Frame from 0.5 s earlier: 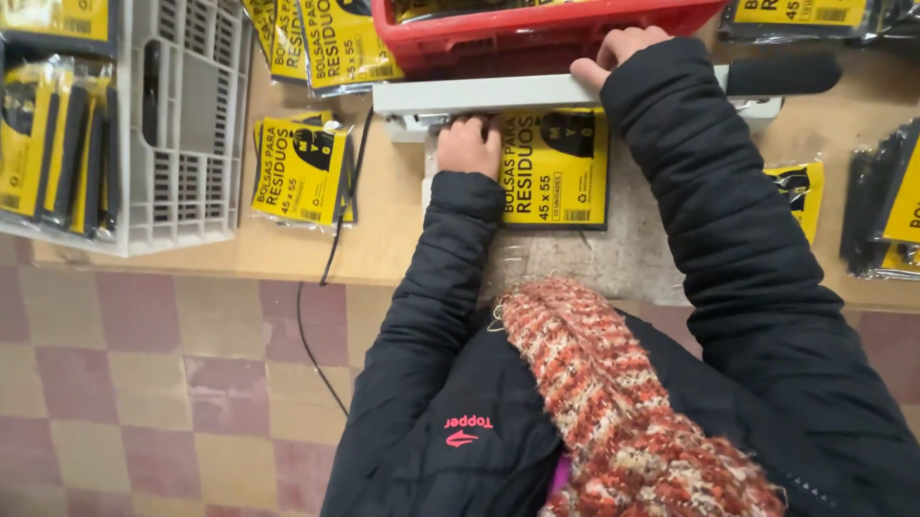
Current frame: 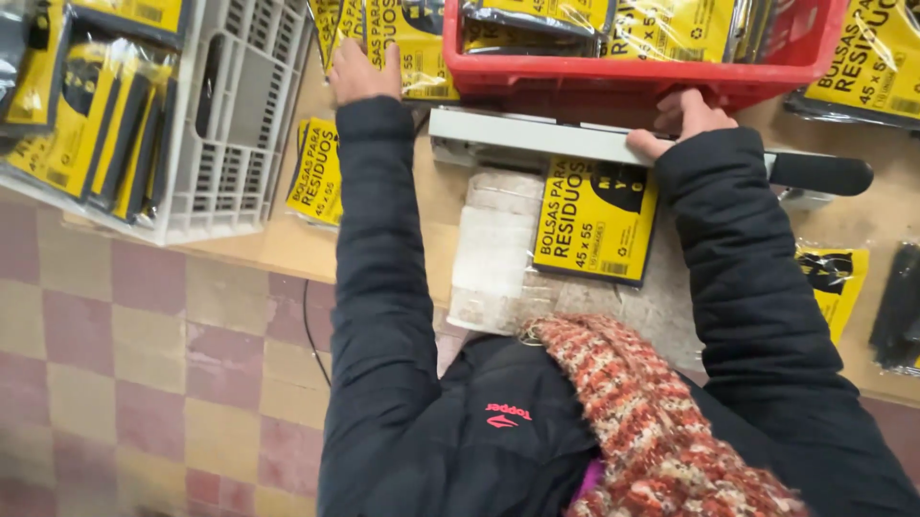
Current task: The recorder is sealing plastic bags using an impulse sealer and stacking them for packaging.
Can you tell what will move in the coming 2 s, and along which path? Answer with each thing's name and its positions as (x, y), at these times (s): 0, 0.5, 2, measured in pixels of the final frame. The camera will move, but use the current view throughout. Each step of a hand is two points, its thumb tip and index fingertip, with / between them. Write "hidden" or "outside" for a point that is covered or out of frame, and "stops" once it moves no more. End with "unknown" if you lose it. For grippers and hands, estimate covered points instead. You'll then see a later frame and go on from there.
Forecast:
yellow and black trash bag pack: (595, 215) (595, 215) (636, 234)
yellow printed plastic bag: (408, 49) (398, 57) (483, 257)
impulse sealer arm with black handle: (640, 148) (631, 156) (604, 121)
left hand: (394, 49)/(364, 50) (383, 44)/(358, 43) (428, 280)/(421, 275)
right hand: (632, 140)/(667, 109) (630, 140)/(661, 111) (679, 242)/(696, 228)

